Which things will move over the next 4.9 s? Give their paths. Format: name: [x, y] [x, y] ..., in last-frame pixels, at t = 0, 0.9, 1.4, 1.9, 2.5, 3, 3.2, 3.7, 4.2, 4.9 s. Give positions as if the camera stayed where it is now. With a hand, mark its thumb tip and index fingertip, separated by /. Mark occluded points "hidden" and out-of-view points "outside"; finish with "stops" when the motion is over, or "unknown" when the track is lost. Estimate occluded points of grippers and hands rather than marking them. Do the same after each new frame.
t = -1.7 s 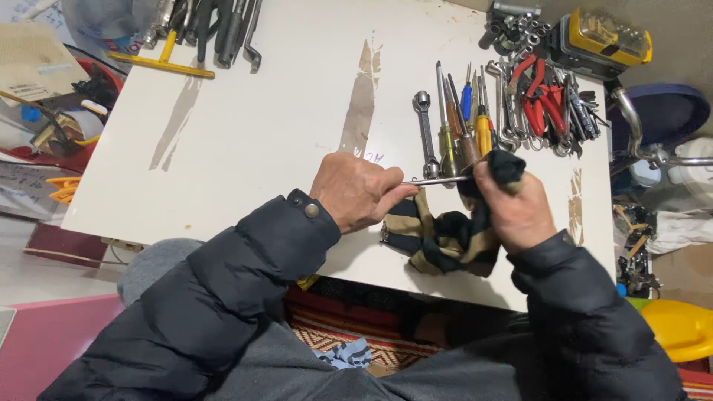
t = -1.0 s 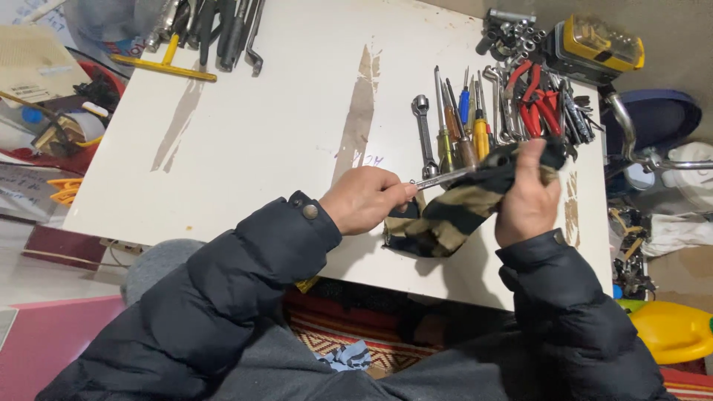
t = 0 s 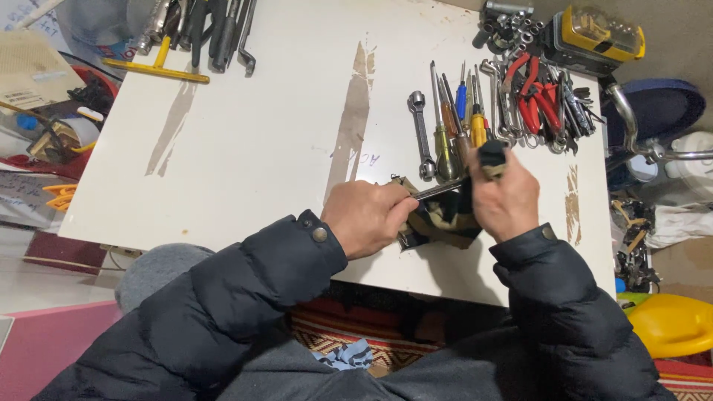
silver offset ring wrench: [429, 192] [435, 175] [439, 179] [432, 177] [438, 184] [440, 182] [433, 180] [443, 187] stops
black and khaki striped cloth: [452, 212] [451, 188] [451, 185] [436, 191] [451, 191] [453, 181] [435, 194] [449, 187] [441, 196] [437, 193]
left hand: [413, 199]/[396, 214] [415, 184]/[418, 205] [420, 193]/[422, 208] [421, 189]/[424, 204] [424, 197]/[424, 215] [423, 196]/[425, 213] [421, 192]/[423, 208] [423, 202]/[425, 219] [422, 197]/[426, 208] [423, 201]/[429, 209]
right hand: [480, 143]/[474, 157] [494, 139]/[461, 129] [490, 143]/[478, 140] [465, 152]/[426, 154] [477, 143]/[466, 145] [494, 147]/[468, 130] [457, 161]/[434, 153] [489, 144]/[474, 141] [469, 150]/[449, 150] [464, 156]/[443, 153]

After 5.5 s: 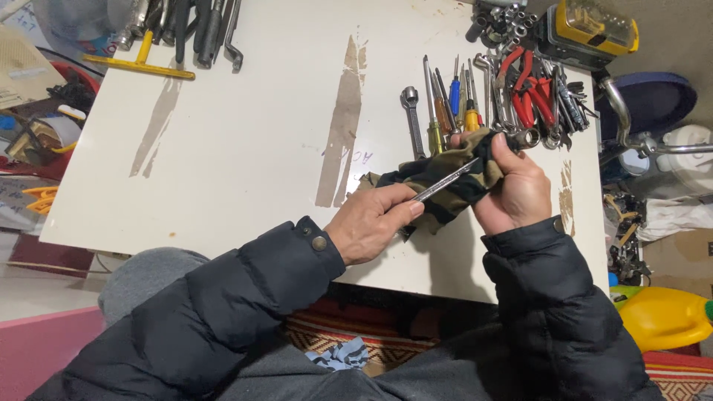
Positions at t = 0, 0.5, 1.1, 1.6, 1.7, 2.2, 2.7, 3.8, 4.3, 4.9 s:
silver offset ring wrench: [439, 185] [421, 180] [426, 182] [420, 179] [425, 182] [429, 177] [428, 175] [420, 189] [413, 190] [415, 208]
black and khaki striped cloth: [446, 187] [431, 190] [443, 186] [428, 189] [439, 189] [417, 197] [445, 188] [427, 190] [449, 180] [436, 201]
left hand: [417, 202]/[419, 213] [410, 178]/[405, 197] [399, 182]/[408, 201] [401, 176]/[407, 196] [399, 181]/[405, 202] [403, 178]/[408, 198] [405, 183]/[398, 195] [415, 202]/[411, 212] [408, 212]/[406, 226] [405, 221]/[400, 233]
right hand: [494, 134]/[477, 131] [439, 159]/[428, 151] [488, 134]/[467, 132] [452, 147]/[441, 141] [481, 134]/[464, 131] [425, 160]/[417, 150] [497, 136]/[477, 132] [440, 152]/[433, 140] [530, 149]/[512, 136] [479, 142]/[475, 144]

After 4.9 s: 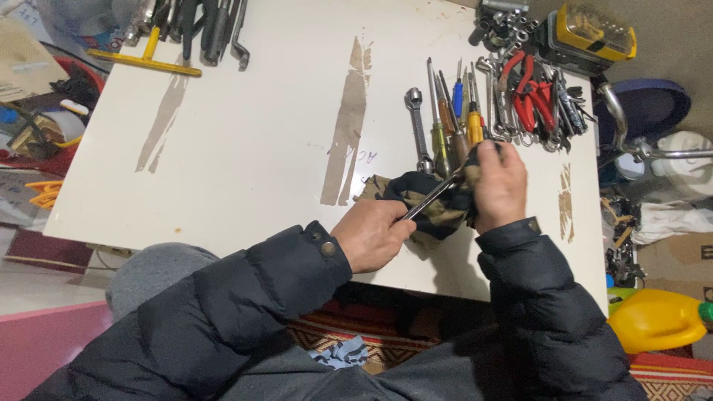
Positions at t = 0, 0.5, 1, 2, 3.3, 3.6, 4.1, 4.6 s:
silver offset ring wrench: [419, 207] [401, 172] [395, 167] [422, 204] [394, 141] [408, 151] [386, 163] [373, 141]
black and khaki striped cloth: [439, 200] [433, 216] [435, 218] [456, 184] [422, 206] [428, 211] [468, 190] [442, 210]
left hand: [410, 220]/[404, 232] [394, 195]/[397, 207] [390, 189]/[391, 200] [412, 221]/[408, 237] [396, 174]/[401, 164] [401, 188]/[408, 179] [380, 192]/[368, 197] [370, 170]/[367, 167]
right hand: [482, 143]/[478, 145] [461, 204]/[466, 186] [436, 200]/[442, 188] [478, 158]/[489, 152] [431, 193]/[442, 176] [435, 186]/[438, 170] [546, 143]/[538, 130] [461, 189]/[473, 157]

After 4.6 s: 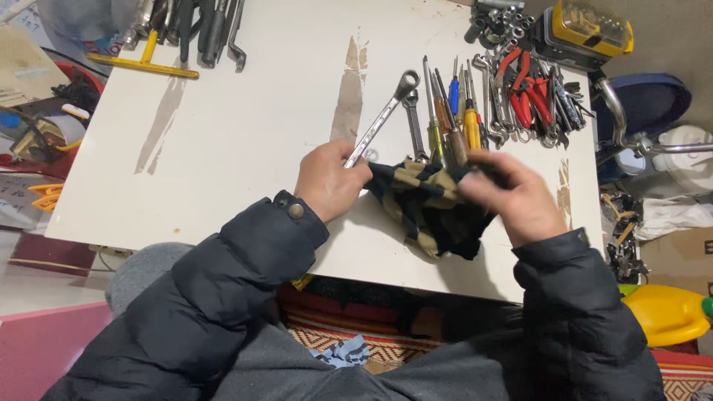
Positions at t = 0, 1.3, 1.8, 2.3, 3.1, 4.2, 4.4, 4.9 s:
silver offset ring wrench: [368, 138] [413, 187] [428, 203] [426, 192] [427, 188] [431, 204] stops
black and khaki striped cloth: [437, 206] [467, 199] [450, 218] [459, 201] [465, 192] [457, 206] [456, 209] [460, 211]
left hand: [365, 167]/[363, 164] [400, 203]/[405, 213] [417, 213]/[423, 224] [411, 204]/[421, 214] [410, 196]/[423, 210] [416, 206]/[424, 222] stops
right hand: [455, 184]/[467, 153] [529, 126]/[526, 131] [487, 140]/[480, 161] [508, 147]/[493, 125] [511, 126]/[492, 125] [517, 130]/[481, 152] [516, 136]/[468, 157] [504, 134]/[466, 165]

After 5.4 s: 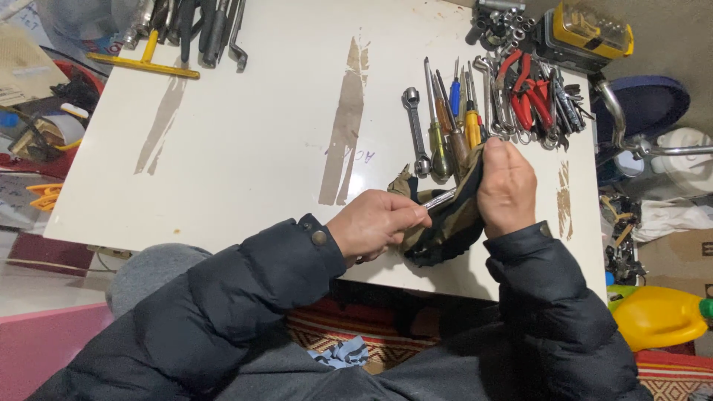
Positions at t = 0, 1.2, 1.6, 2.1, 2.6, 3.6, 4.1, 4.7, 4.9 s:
silver offset ring wrench: [432, 204] [438, 181] [447, 184] [438, 177] [442, 184] [428, 179] [433, 180] [431, 172] [440, 173]
black and khaki striped cloth: [452, 217] [443, 206] [459, 203] [438, 206] [448, 207] [430, 209] [453, 201] [433, 208] [455, 198]
left hand: [421, 208]/[429, 221] [428, 192]/[431, 210] [424, 200]/[424, 218] [423, 189]/[421, 209] [426, 196]/[422, 217] [409, 179]/[412, 196] [403, 181]/[414, 202] [411, 177]/[407, 197] [415, 185]/[410, 200]
right hand: [496, 137]/[480, 166] [474, 144]/[456, 151] [501, 133]/[490, 142] [452, 153]/[446, 159] [471, 146]/[461, 154] [441, 152]/[437, 162] [502, 130]/[479, 140] [456, 142]/[444, 158] [506, 128]/[488, 139]

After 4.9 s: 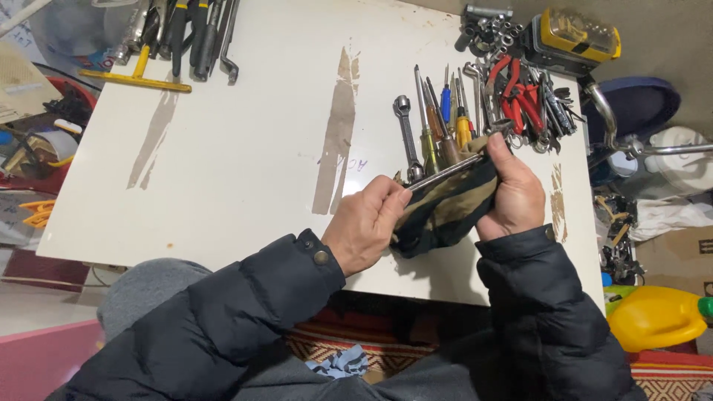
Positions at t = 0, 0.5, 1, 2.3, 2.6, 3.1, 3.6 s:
black and khaki striped cloth: [446, 205] [427, 219] [428, 207] [442, 207] [440, 203] [441, 207] [415, 215]
left hand: [404, 193]/[401, 208] [409, 205]/[407, 203] [411, 202]/[418, 207] [412, 203]/[419, 213] [410, 201]/[417, 210] [410, 207]/[397, 217] [403, 203]/[395, 206]
right hand: [493, 135]/[476, 146] [439, 157]/[438, 167] [448, 166]/[449, 175] [477, 143]/[473, 154] [472, 143]/[465, 154] [480, 142]/[470, 153] [425, 172]/[421, 176]

